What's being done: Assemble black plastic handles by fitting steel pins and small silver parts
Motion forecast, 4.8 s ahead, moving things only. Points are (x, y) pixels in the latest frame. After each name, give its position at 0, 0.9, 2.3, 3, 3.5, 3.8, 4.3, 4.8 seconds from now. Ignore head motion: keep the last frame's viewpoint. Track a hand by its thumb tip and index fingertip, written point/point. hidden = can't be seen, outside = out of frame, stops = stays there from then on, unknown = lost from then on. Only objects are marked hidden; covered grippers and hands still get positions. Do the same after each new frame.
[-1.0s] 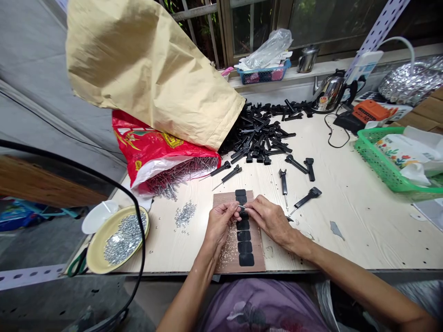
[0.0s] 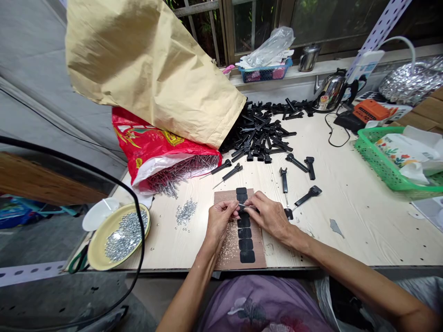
black plastic handle with steel pin: (267, 210) (268, 210) (272, 217) (270, 195) (292, 196) (295, 189) stops
black plastic handle with steel pin: (232, 172) (232, 172) (232, 172) (232, 172) (232, 172) (232, 172) (235, 178) (225, 205)
left hand: (239, 202)/(238, 205) (239, 203)/(240, 207) (229, 202)/(229, 196) (228, 202)/(229, 197) (227, 202)/(229, 197) (227, 202)/(230, 198) (168, 238)/(171, 229) (174, 230)/(177, 230)
right hand: (247, 208)/(246, 206) (250, 209)/(246, 208) (253, 216)/(253, 221) (251, 200)/(250, 201) (272, 202)/(272, 203) (241, 185)/(240, 185) (220, 181)/(219, 180) (209, 211)/(198, 208)

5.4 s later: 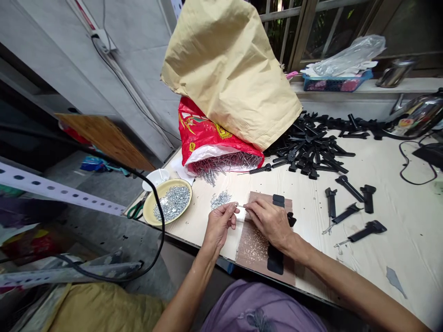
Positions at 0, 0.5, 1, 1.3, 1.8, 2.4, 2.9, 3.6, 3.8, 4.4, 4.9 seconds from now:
black plastic handle with steel pin: (271, 215) (277, 217) (279, 220) (282, 220) (286, 226) (285, 225) (288, 224) (298, 225) stops
left hand: (237, 206)/(238, 205) (242, 207)/(245, 206) (247, 207)/(248, 211) (251, 207)/(251, 212) (253, 207)/(253, 216) (253, 206)/(254, 213) (258, 204)/(258, 212) (266, 208)/(266, 212) stops
right hand: (249, 210)/(245, 209) (255, 212)/(254, 212) (259, 213)/(257, 215) (262, 213)/(261, 214) (266, 219)/(261, 217) (266, 216)/(262, 215) (270, 212)/(266, 212) (277, 215)/(273, 214) (281, 214)/(276, 212) stops

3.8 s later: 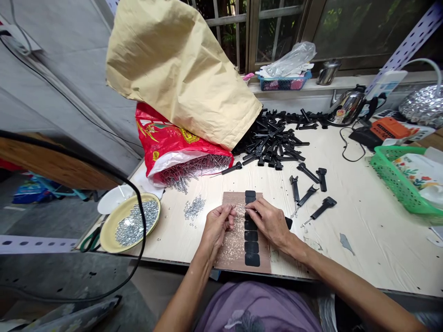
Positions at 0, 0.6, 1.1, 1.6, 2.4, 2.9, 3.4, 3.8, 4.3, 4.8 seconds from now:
black plastic handle with steel pin: (269, 217) (269, 218) (269, 219) (269, 220) (272, 219) (267, 222) (271, 219) (280, 212) (283, 199) (286, 209)
left hand: (234, 206)/(236, 209) (237, 207)/(237, 213) (236, 206)/(236, 212) (237, 208)/(240, 214) (239, 209)/(241, 212) (239, 208)/(241, 212) (240, 208)/(242, 209) (236, 204)/(230, 195) stops
right hand: (250, 210)/(246, 209) (249, 212)/(246, 211) (250, 213)/(247, 212) (249, 214)/(246, 212) (250, 214)/(248, 214) (249, 215)/(245, 213) (253, 213)/(249, 211) (261, 212)/(259, 216) (264, 212)/(262, 217) (264, 210)/(262, 215)

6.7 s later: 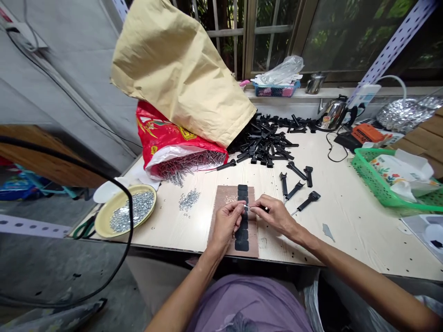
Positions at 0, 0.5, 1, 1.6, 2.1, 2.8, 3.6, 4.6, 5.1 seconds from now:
black plastic handle with steel pin: (269, 210) (350, 199) stops
black plastic handle with steel pin: (226, 165) (226, 165) (232, 172) (252, 177) (255, 194) (260, 214) (252, 212) (260, 216) (265, 213)
left hand: (244, 205)/(245, 201) (230, 205)/(232, 201) (199, 200)/(202, 197) (158, 227)/(162, 222) (151, 234)/(153, 234) (153, 233)/(155, 232) (218, 206)/(220, 207) (235, 201)/(236, 205) (236, 203)/(237, 208)
right hand: (256, 207)/(254, 209) (246, 177)/(246, 179) (220, 173)/(220, 175) (240, 176)/(234, 173) (242, 195)/(236, 191) (244, 215)/(237, 210) (233, 213)/(226, 208) (244, 208)/(241, 209) (246, 209)/(242, 209)

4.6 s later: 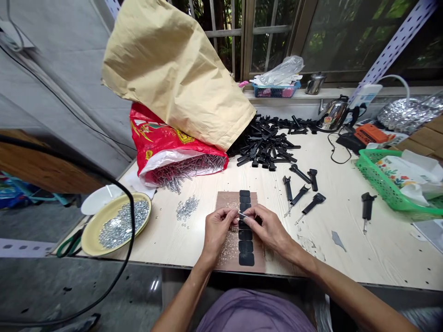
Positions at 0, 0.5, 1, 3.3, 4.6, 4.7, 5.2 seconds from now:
black plastic handle with steel pin: (299, 196) (299, 196) (299, 196) (299, 196) (299, 196) (299, 196) (361, 195)
black plastic handle with steel pin: (264, 224) (269, 222) (268, 222) (277, 230) (317, 201) (313, 199) (382, 204)
black plastic handle with steel pin: (288, 188) (288, 188) (288, 188) (288, 188) (288, 188) (288, 188) (349, 184)
black plastic handle with steel pin: (314, 203) (314, 203) (314, 203) (314, 203) (314, 203) (314, 203) (369, 209)
left hand: (238, 211)/(239, 214) (240, 212)/(240, 217) (238, 211)/(239, 218) (230, 205)/(230, 199) (234, 206)/(232, 199) stops
right hand: (248, 217)/(244, 218) (250, 219)/(246, 219) (249, 218)/(245, 219) (258, 229)/(256, 234) (299, 206)/(291, 208) (294, 204)/(294, 209) (387, 162)/(364, 171)

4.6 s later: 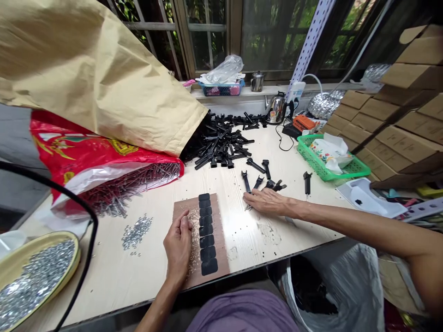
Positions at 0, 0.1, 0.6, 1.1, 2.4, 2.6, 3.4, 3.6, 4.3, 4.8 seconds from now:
black plastic handle with steel pin: (258, 184) (258, 184) (296, 180) hidden hidden hidden hidden hidden hidden hidden
black plastic handle with steel pin: (269, 192) (265, 191) (306, 186) hidden hidden hidden hidden hidden hidden hidden
black plastic handle with steel pin: (246, 182) (246, 182) (288, 171) hidden hidden hidden hidden hidden hidden hidden
black plastic handle with steel pin: (278, 187) (278, 187) (307, 189) hidden hidden hidden hidden hidden hidden hidden
black plastic handle: (255, 165) (255, 165) (255, 165) (255, 165) (253, 164) (253, 161) (193, 186) (196, 185) hidden hidden
black plastic handle: (267, 169) (267, 169) (267, 169) (267, 169) (264, 165) (261, 165) (201, 184) (205, 183) hidden hidden
bunch of black plastic handles: hidden hidden hidden hidden hidden hidden (231, 158) (210, 182) (196, 183) (196, 181)
left hand: (187, 219)/(187, 211) (187, 219)/(187, 211) (190, 218)/(189, 211) (194, 217)/(195, 209) (210, 202)/(209, 198) (220, 190)/(222, 189) (205, 176)/(204, 172) (208, 176)/(211, 174) (205, 177)/(205, 174) (208, 179)/(205, 175)
right hand: (255, 200)/(249, 204) (250, 199)/(252, 204) (302, 150)/(292, 159) (347, 205)/(342, 198) (260, 167)/(262, 164) (256, 169)/(257, 169) (232, 162)/(231, 162) (217, 174)/(215, 173) (224, 171)/(222, 171) (221, 160)/(221, 155)

